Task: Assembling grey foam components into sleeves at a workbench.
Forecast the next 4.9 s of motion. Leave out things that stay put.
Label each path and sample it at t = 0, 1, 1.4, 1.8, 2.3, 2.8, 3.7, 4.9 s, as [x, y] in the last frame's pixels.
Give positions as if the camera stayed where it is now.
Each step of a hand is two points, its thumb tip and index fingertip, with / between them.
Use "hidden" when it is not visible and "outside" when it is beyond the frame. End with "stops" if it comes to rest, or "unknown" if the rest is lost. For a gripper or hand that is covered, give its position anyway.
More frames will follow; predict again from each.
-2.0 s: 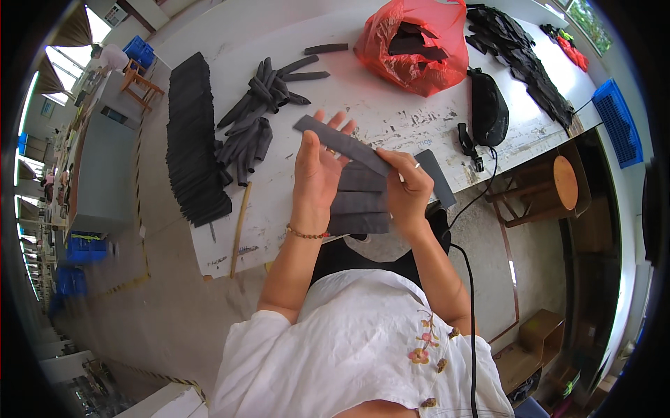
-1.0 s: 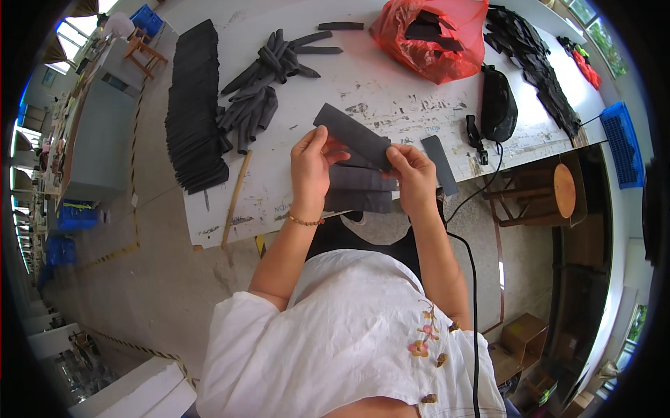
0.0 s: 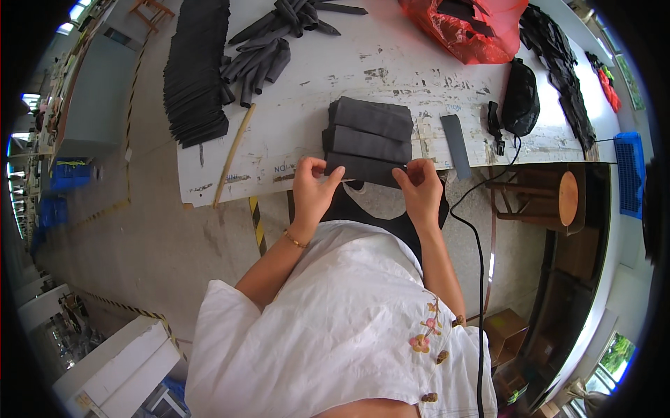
grey fabric sleeve: [364, 170] [378, 163] [385, 159] stops
grey fabric sleeve: hidden hidden hidden [283, 59] [320, 66] [363, 69] [374, 75] [367, 88]
dark grey foam strip: [455, 146] [455, 146] [457, 136] [454, 137] [461, 113] [426, 104] [434, 100] [418, 122]
left hand: [341, 171]/[324, 163] [375, 137]/[368, 109] [342, 78]/[336, 58] [292, 62]/[285, 64] [322, 65]/[326, 65] [363, 65]/[369, 66] [383, 80]/[382, 72] [393, 80]/[407, 89]
right hand: [396, 172]/[409, 169] [365, 157]/[382, 124] [448, 146]/[461, 138] [447, 152]/[449, 148] [451, 127]/[465, 119] [410, 125]/[418, 105] [426, 118]/[429, 103] [407, 143]/[416, 130]

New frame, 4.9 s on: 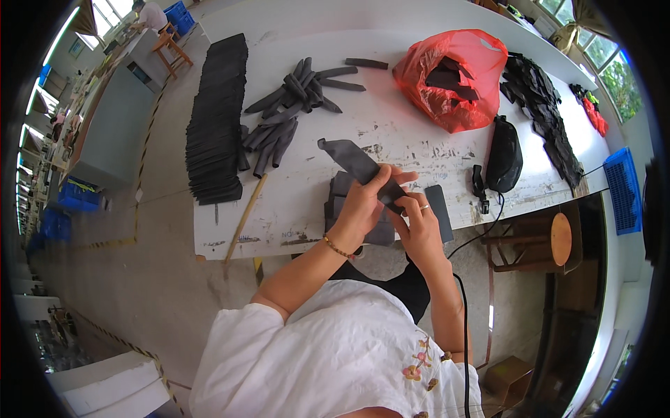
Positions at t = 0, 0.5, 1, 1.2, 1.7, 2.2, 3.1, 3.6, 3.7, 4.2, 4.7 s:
grey fabric sleeve: [361, 168] [359, 168] [354, 171] [354, 173] [348, 174] [366, 163] [381, 187] [380, 183] [380, 183] [381, 202] [364, 210]
left hand: [382, 162]/[394, 168] [369, 146]/[386, 146] [373, 158]/[390, 158] [374, 161]/[390, 160] [373, 161]/[388, 160] [357, 145]/[381, 142] [327, 134]/[338, 152] [347, 148]/[355, 149] [346, 148]/[355, 149] [337, 165]/[344, 160] [331, 191]/[337, 179]
right hand: [395, 214]/[402, 203] [406, 205]/[410, 202] [397, 203]/[400, 200] [396, 203]/[399, 200] [395, 201]/[396, 198] [399, 189]/[399, 192] [401, 196]/[399, 200] [396, 198]/[395, 189] [396, 199]/[399, 186] [413, 201]/[408, 194] [396, 211]/[399, 197]

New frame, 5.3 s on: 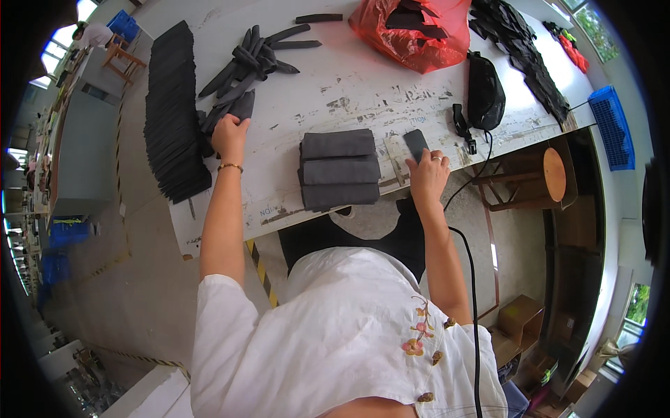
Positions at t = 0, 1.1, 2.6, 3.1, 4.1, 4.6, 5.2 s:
grey fabric sleeve: [240, 110] [311, 104] [294, 111] [304, 122] [316, 126] [317, 124] [327, 122]
dark grey foam strip: [420, 150] [362, 152] [349, 147] [361, 155] hidden hidden hidden
left hand: [246, 116]/[236, 121] [310, 109]/[322, 103] [334, 109]/[346, 101] [329, 114]/[348, 111] [332, 113]/[348, 106] [330, 109]/[348, 102] [331, 104]/[355, 98]
right hand: [415, 160]/[425, 152] [353, 170]/[369, 156] [352, 158]/[362, 125] [363, 166]/[370, 149] [365, 154]/[368, 149] [358, 152]/[364, 147] [379, 133]/[371, 135]

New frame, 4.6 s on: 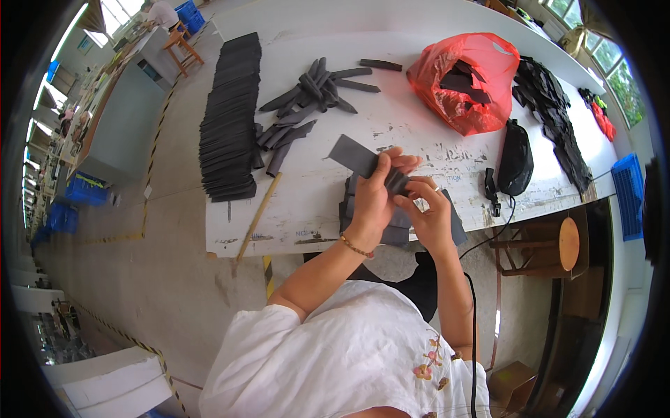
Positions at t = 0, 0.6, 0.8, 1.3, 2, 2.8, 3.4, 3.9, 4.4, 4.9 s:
grey fabric sleeve: [370, 165] [381, 165] [378, 160] [359, 147] [389, 173] [384, 191] stops
grey fabric sleeve: hidden hidden hidden hidden hidden [297, 131] [317, 124] [347, 136] [371, 157] [358, 152]
dark grey foam strip: [453, 217] [453, 217] [453, 217] [453, 217] [453, 217] [444, 205] [438, 209] [422, 189] [412, 175] [417, 184]
left hand: [383, 154]/[399, 151] [388, 151]/[406, 149] [385, 145]/[402, 143] [359, 129]/[377, 122] [358, 163]/[361, 171] [293, 137]/[287, 132] [309, 123]/[317, 122] [352, 138]/[353, 140] [380, 154]/[383, 156] [364, 143]/[366, 147]
right hand: [399, 197]/[405, 194] [420, 183]/[413, 183] [403, 190]/[406, 183] [413, 190]/[414, 178] [421, 190]/[417, 183] [438, 210]/[448, 203] [449, 214]/[449, 206] [409, 198]/[428, 191] [396, 176]/[405, 172] [412, 195]/[425, 174]

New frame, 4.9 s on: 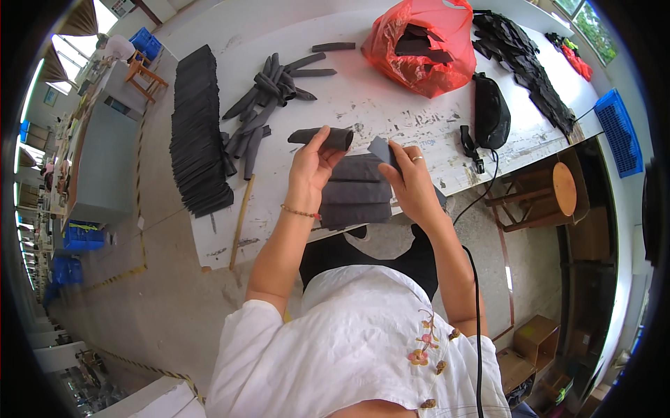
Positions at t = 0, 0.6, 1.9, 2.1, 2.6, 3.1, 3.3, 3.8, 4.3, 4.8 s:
grey fabric sleeve: [321, 137] [331, 142] [327, 147] [331, 151] [337, 146] [332, 150] [333, 151] [329, 151] [328, 147] [341, 162]
dark grey foam strip: [387, 156] [374, 155] [375, 170] [378, 176] hidden hidden hidden hidden hidden hidden
left hand: [325, 127]/[328, 130] [334, 132]/[339, 134] [352, 140]/[366, 137] [355, 140]/[370, 139] [331, 122]/[349, 117] [341, 134]/[357, 127] [343, 135]/[358, 129] [342, 136]/[356, 128] [327, 128]/[348, 118] [302, 138]/[316, 132]
right hand: [382, 168]/[392, 144] [378, 167]/[379, 147] [377, 185]/[379, 169] [376, 183]/[378, 171] [394, 174]/[398, 169] [385, 174]/[388, 170] [383, 176]/[386, 172] [381, 175]/[383, 170] [372, 167]/[378, 166] [378, 170]/[382, 169]

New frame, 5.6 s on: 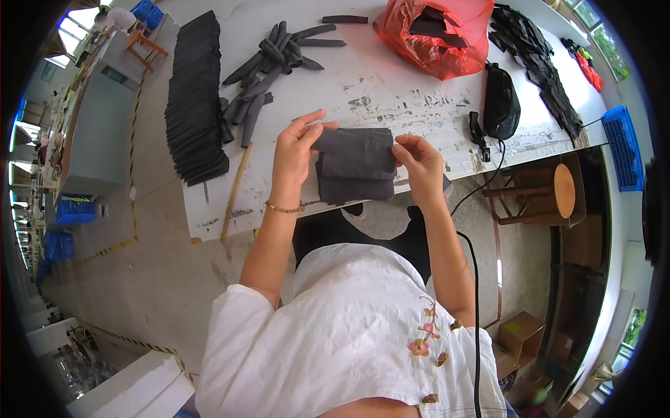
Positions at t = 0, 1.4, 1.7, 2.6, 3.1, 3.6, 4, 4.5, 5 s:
grey fabric sleeve: [351, 141] [369, 164] [369, 164] [369, 164] [369, 164] [369, 164] [369, 164] hidden hidden
grey fabric sleeve: hidden [312, 95] [326, 98] [344, 107] [324, 109] [331, 119] [338, 125] stops
dark grey foam strip: [446, 183] [426, 132] [399, 142] [414, 126] [384, 144] [382, 152] hidden hidden hidden
left hand: [319, 125]/[325, 114] [310, 93]/[321, 94] [324, 100]/[329, 100] [345, 116]/[355, 97] [363, 112]/[377, 113] [360, 115]/[374, 118] [339, 100]/[352, 96] [352, 107]/[370, 104] [353, 109]/[371, 104]
right hand: [396, 146]/[397, 138] [412, 146]/[428, 138] [387, 157]/[400, 143] [393, 142]/[395, 119] [374, 159]/[383, 138] [374, 160]/[383, 148] [390, 159]/[399, 154] [387, 150]/[393, 146] [385, 149]/[390, 145]

